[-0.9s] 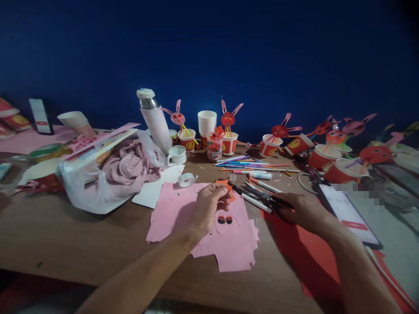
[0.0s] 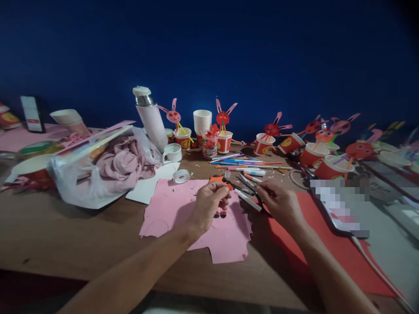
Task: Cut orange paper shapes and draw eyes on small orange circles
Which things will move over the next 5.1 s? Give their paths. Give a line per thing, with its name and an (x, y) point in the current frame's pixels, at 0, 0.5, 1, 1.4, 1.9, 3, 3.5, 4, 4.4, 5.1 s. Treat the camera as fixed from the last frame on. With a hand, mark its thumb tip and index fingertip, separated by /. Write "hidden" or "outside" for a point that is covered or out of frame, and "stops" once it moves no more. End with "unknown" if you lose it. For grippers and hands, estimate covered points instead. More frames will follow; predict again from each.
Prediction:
small orange paper circle: (228, 189) (234, 195) (238, 194) (245, 191) (226, 210) (234, 199) (213, 201) (206, 195) (202, 191) (201, 192)
left hand: (230, 189)/(227, 193) (234, 191)/(232, 195) (236, 193)/(238, 193) (215, 217)/(218, 221) (215, 250)/(217, 230) (204, 218)/(214, 219) (211, 198)/(214, 208) (206, 194)/(209, 199) (201, 190)/(205, 194) (199, 190)/(203, 197)
right hand: (258, 188)/(254, 191) (239, 198)/(235, 198) (244, 195)/(244, 199) (247, 191)/(247, 197) (230, 209)/(231, 219) (236, 198)/(234, 205) (222, 201)/(219, 206) (242, 180)/(240, 182) (262, 171)/(259, 174) (248, 178)/(244, 178)

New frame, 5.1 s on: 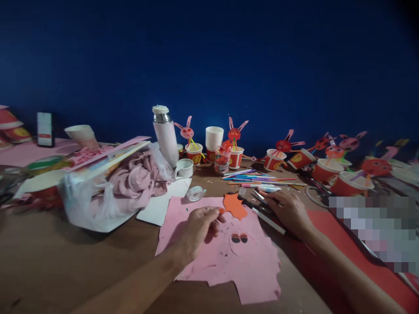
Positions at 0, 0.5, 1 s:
right hand: (267, 195)/(262, 195) (257, 185)/(253, 189) (287, 184)/(284, 186)

